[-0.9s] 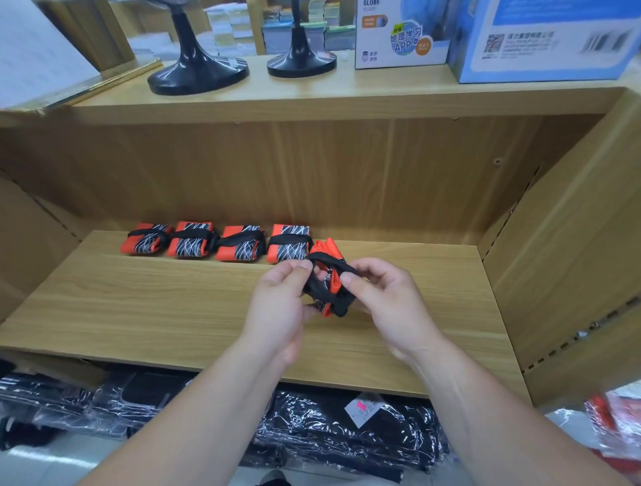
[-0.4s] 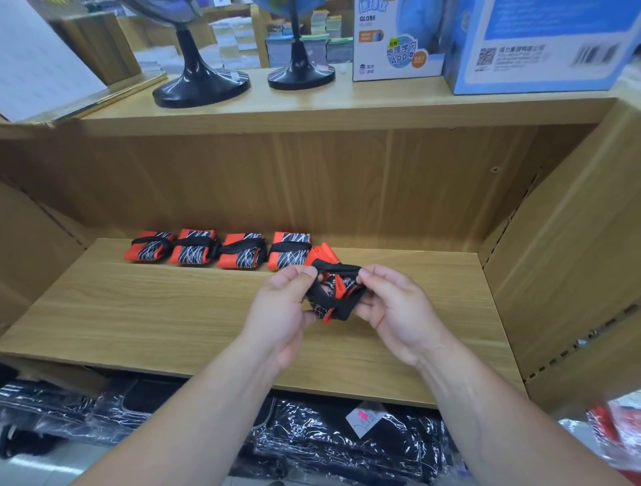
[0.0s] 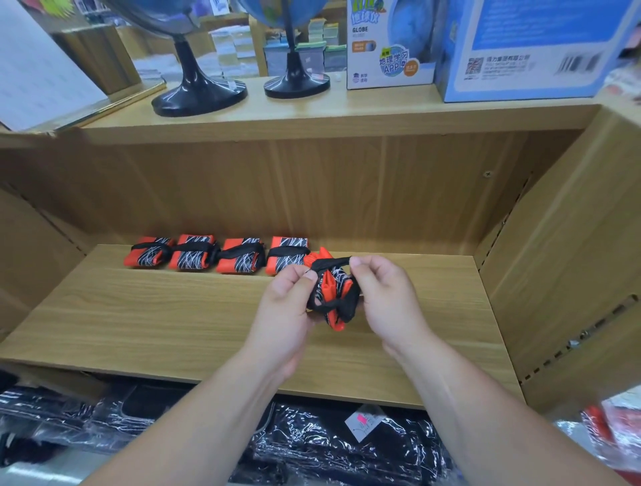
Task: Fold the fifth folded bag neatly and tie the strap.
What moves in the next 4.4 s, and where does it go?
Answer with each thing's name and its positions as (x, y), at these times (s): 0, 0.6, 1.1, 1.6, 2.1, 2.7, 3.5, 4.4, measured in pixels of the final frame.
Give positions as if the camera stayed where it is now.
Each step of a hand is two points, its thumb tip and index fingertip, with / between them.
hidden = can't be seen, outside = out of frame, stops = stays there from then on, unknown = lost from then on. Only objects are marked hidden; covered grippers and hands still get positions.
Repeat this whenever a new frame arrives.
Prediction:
orange and black folded bag with strap: (332, 289) (315, 291) (343, 301) (330, 314) (337, 315) (339, 316) (337, 311) (345, 291)
left hand: (314, 273)/(324, 277) (298, 257)/(302, 269) (339, 264)/(343, 257) (325, 268)/(337, 278) (327, 273)/(338, 284) (328, 273)/(332, 289) (323, 270)/(319, 253) (327, 274)/(324, 268)
right hand: (351, 257)/(343, 276) (332, 273)/(331, 298) (359, 268)/(354, 287) (342, 282)/(348, 299) (337, 271)/(335, 280) (336, 273)/(333, 284) (338, 292)/(341, 281) (355, 290)/(367, 285)

